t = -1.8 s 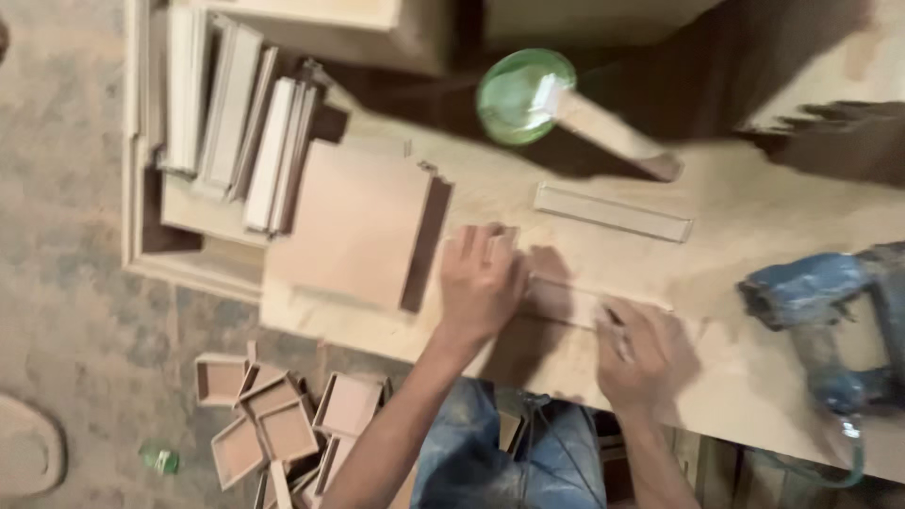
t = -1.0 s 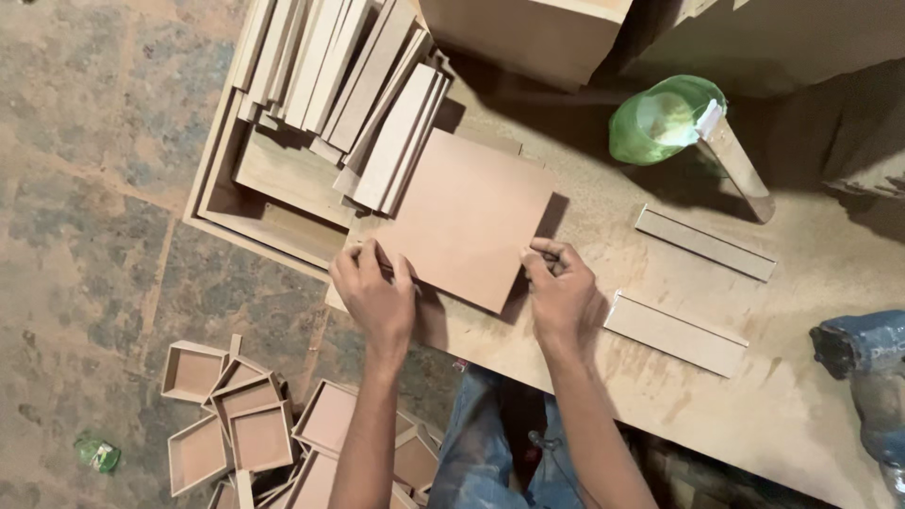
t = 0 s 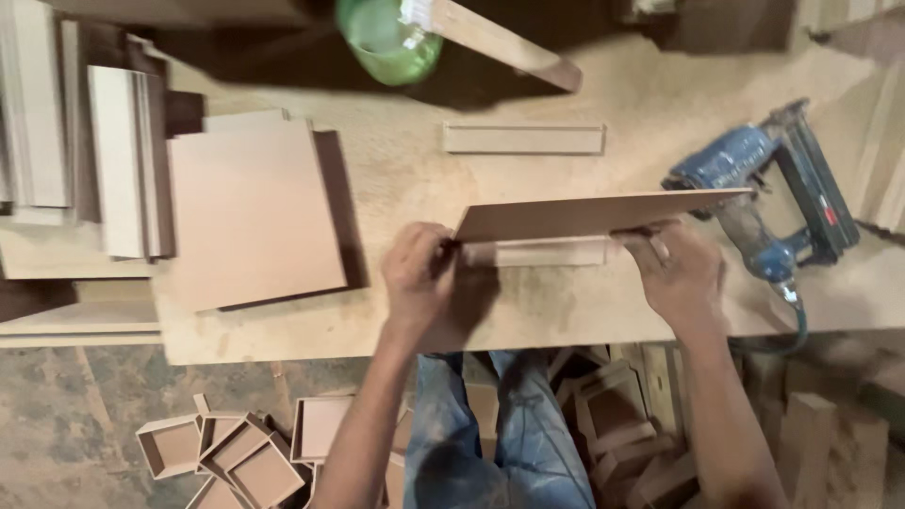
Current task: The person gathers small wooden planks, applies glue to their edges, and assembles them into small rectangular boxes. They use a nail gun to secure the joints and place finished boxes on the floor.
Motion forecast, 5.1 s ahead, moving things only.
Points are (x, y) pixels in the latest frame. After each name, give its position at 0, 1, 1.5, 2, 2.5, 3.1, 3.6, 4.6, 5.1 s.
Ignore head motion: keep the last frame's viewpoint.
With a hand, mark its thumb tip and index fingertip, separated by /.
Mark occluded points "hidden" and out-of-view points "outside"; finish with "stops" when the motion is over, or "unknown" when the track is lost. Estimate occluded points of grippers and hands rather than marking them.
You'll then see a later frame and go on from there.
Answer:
square brown MDF panel: (573, 216) (575, 230) (579, 237) (567, 241) (566, 225) (550, 241) stops
pale grooved wooden plank: hidden hidden hidden hidden hidden hidden hidden outside (761, 80)
left hand: (455, 241)/(449, 237) (472, 241)/(462, 230) (468, 254)/(470, 231) (471, 258)/(471, 229) (445, 218)/(455, 204) (415, 295)/(417, 285) (391, 273)/(402, 266) (451, 295)/(447, 282) (453, 296)/(451, 284)
right hand: (625, 235)/(629, 221) (607, 236)/(617, 220) (630, 237)/(622, 227) (618, 236)/(618, 227) (611, 218)/(615, 206) (631, 265)/(637, 255) (680, 122)/(688, 115) outside/(737, 31) (660, 127)/(685, 136)

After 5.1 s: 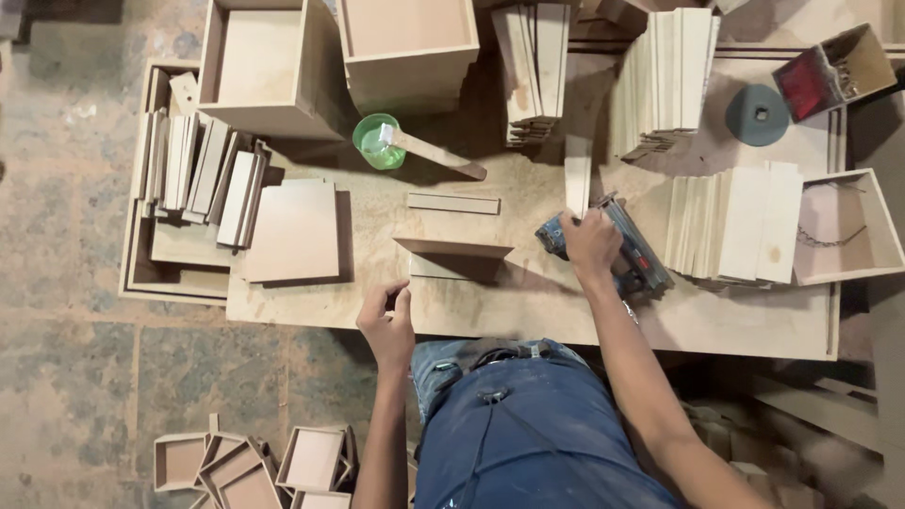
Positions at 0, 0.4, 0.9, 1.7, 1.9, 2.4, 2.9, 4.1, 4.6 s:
grooved wooden plank with a brown spot: (454, 204) (452, 204) (491, 184) (471, 237) (461, 244) (468, 246) (467, 249) (469, 249) (463, 244)
left hand: (405, 290)/(404, 282) (377, 306)/(379, 300) (423, 281)/(421, 265) (433, 260)/(441, 225) (434, 263)/(451, 231) (441, 265)/(455, 236) (441, 267)/(457, 238) (456, 256)/(463, 238) (459, 245)/(464, 231)
right hand: (569, 210)/(588, 218) (493, 220)/(499, 197) (520, 229)/(532, 210) (502, 264)/(516, 235) (504, 257)/(499, 237) (505, 257)/(496, 244) (503, 260)/(495, 249) (513, 259)/(508, 250) (560, 201)/(587, 185)

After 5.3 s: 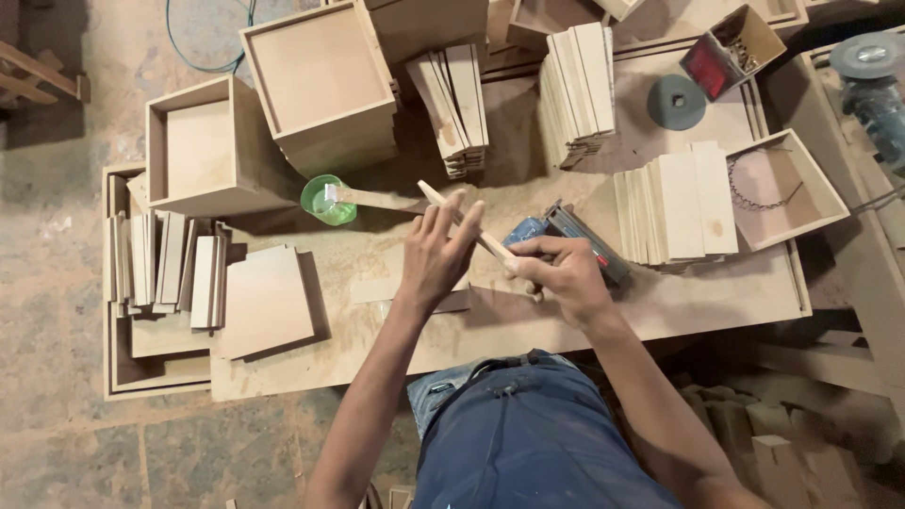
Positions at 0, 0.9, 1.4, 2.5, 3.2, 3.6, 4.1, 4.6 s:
pale grooved wooden plank: (470, 226) (287, 327) (393, 301) (298, 342) (335, 328) (331, 328) (347, 320) (354, 314)
pale grooved wooden plank: hidden (617, 67) (451, 224) (536, 320) (566, 320) (565, 353) (602, 333) (598, 330)
left hand: (475, 232)/(480, 202) (326, 317)/(289, 289) (446, 331)/(426, 289) (318, 323)/(242, 303) (375, 339)/(355, 313) (371, 344)/(353, 314) (381, 339)/(376, 303) (391, 339)/(385, 298)
right hand: (518, 267)/(509, 253) (636, 117)/(646, 105) (485, 228)/(478, 194) (533, 336)/(540, 294) (551, 324)/(573, 296) (526, 367)/(541, 340) (538, 343)/(564, 306) (544, 346)/(549, 319)

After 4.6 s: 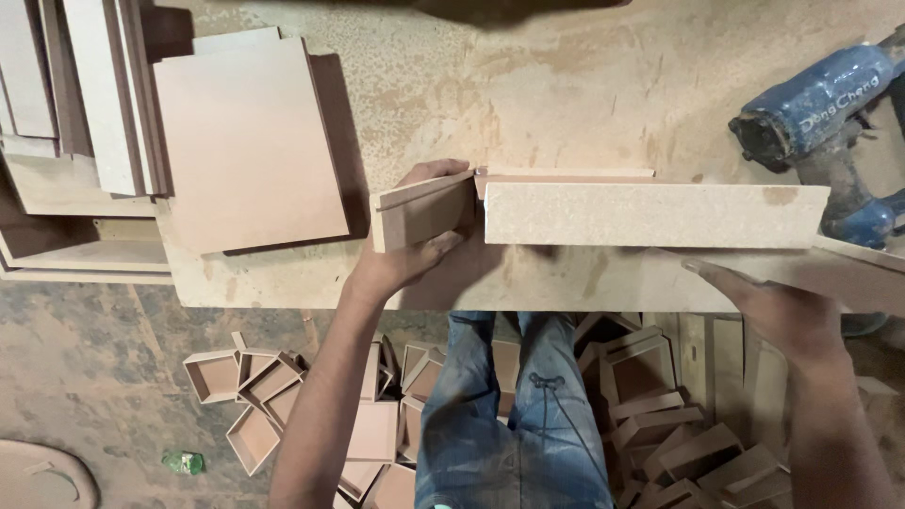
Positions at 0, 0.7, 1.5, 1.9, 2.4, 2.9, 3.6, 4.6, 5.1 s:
square brown MDF panel: (580, 180) (580, 180) (586, 187) (585, 185) (575, 182) (598, 185) (600, 194) (591, 187) (489, 197)
grooved wooden plank with a brown spot: (651, 215) (651, 215) (652, 222) (653, 221) (644, 220) (656, 225) (643, 231) (630, 229) (560, 181)
pale grooved wooden plank: (423, 212) (418, 206) (402, 208) (402, 214) (416, 214) (475, 212) (479, 221) (460, 201) (401, 137)
pale grooved wooden plank: (806, 274) (814, 274) (785, 232) (792, 231) (793, 225) (829, 220) (814, 239) (759, 222) (587, 235)
left hand: (461, 237)/(460, 169) (453, 235)/(460, 162) (456, 220)/(459, 163) (462, 215)/(461, 164) (460, 222)/(468, 167) (477, 226)/(489, 163) (474, 221)/(484, 172) (450, 224)/(464, 144) (459, 207)/(460, 196)
right hand: (690, 274)/(707, 234) (679, 264)/(708, 218) (691, 239)/(705, 184) (684, 237)/(702, 189) (683, 229)/(701, 178) (689, 236)/(697, 184) (686, 256)/(674, 189) (670, 232)/(684, 160) (651, 269)/(688, 200)

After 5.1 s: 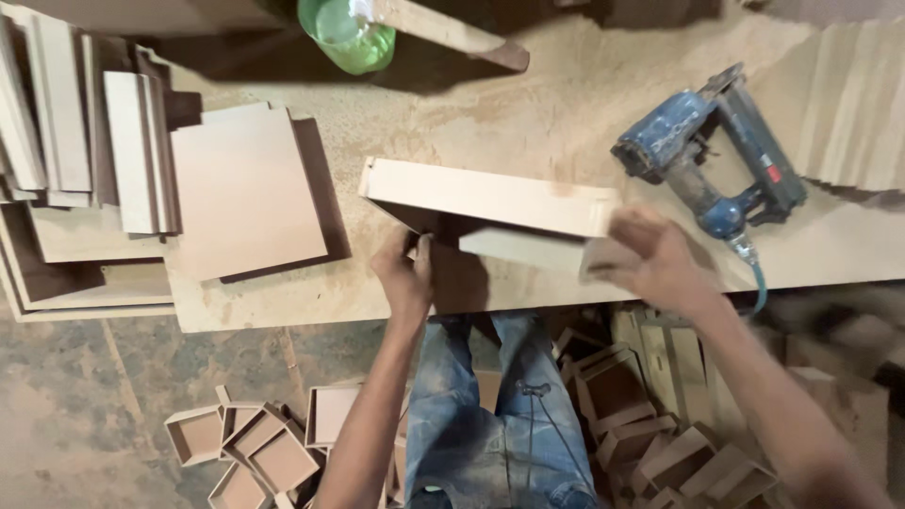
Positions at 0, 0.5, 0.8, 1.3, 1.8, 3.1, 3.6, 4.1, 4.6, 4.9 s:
square brown MDF panel: (445, 222) (486, 187) (451, 163) hidden hidden hidden hidden (467, 172) stops
grooved wooden plank with a brown spot: (488, 197) (521, 171) (490, 178) (480, 173) (469, 174) (475, 168) (486, 167) (497, 159) (499, 155) (500, 149)
pale grooved wooden plank: (371, 181) (452, 127) (434, 128) (426, 135) hidden (427, 139) (432, 140) (435, 136) stops
pale grooved wooden plank: (534, 252) (530, 266) (522, 266) (527, 262) hidden hidden hidden hidden hidden hidden
blue pneumatic nail gun: (708, 156) (708, 156) (708, 156) (708, 156) (708, 156) (683, 132) (723, 147) (673, 245) stops
left hand: (424, 236)/(424, 226) (480, 230)/(472, 234) (465, 230)/(463, 227) (504, 273)/(494, 256) (500, 270)/(498, 263) (480, 268)/(497, 251) (490, 263)/(508, 250) (509, 255)/(518, 248) (512, 254)/(524, 247) (516, 249)/(527, 244)
right hand: (590, 276)/(614, 216) (542, 280)/(564, 209) (504, 277)/(528, 208) (547, 249)/(551, 228) (534, 253)/(537, 242) (645, 167)/(695, 93) (706, 172)/(715, 169) (692, 294)/(709, 278) (694, 305)/(712, 292) (698, 297)/(721, 283)

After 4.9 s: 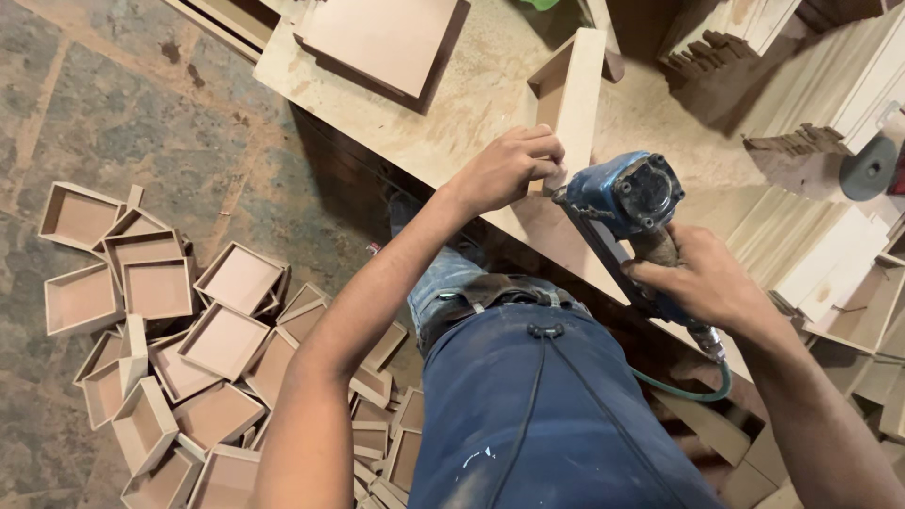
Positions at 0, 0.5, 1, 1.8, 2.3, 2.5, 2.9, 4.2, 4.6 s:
grooved wooden plank with a brown spot: (580, 103) (580, 103) (581, 106) (582, 109) (575, 111) (562, 111) (548, 108) (565, 106) (572, 105)
pale grooved wooden plank: (552, 65) (552, 65) (554, 63) (555, 65) (550, 67) (547, 64) (532, 62) (543, 64) (547, 63)
blue pneumatic nail gun: (636, 230) (649, 228) (654, 228) (659, 233) (669, 211) (642, 215) (627, 213) (645, 215) (648, 210)
left hand: (538, 181)/(550, 179) (539, 176)/(551, 180) (542, 174)/(556, 177) (542, 177)/(555, 177) (544, 177)/(554, 170) (546, 158)/(537, 117) (526, 173)/(529, 141) (546, 165)/(541, 168) (550, 165)/(545, 168)
right hand: (636, 267)/(651, 269) (647, 270)/(663, 274) (652, 270)/(664, 279) (658, 272)/(669, 278) (654, 239)/(672, 222) (618, 223)/(648, 201) (591, 225)/(634, 192) (647, 249)/(653, 252) (654, 245)/(663, 246)

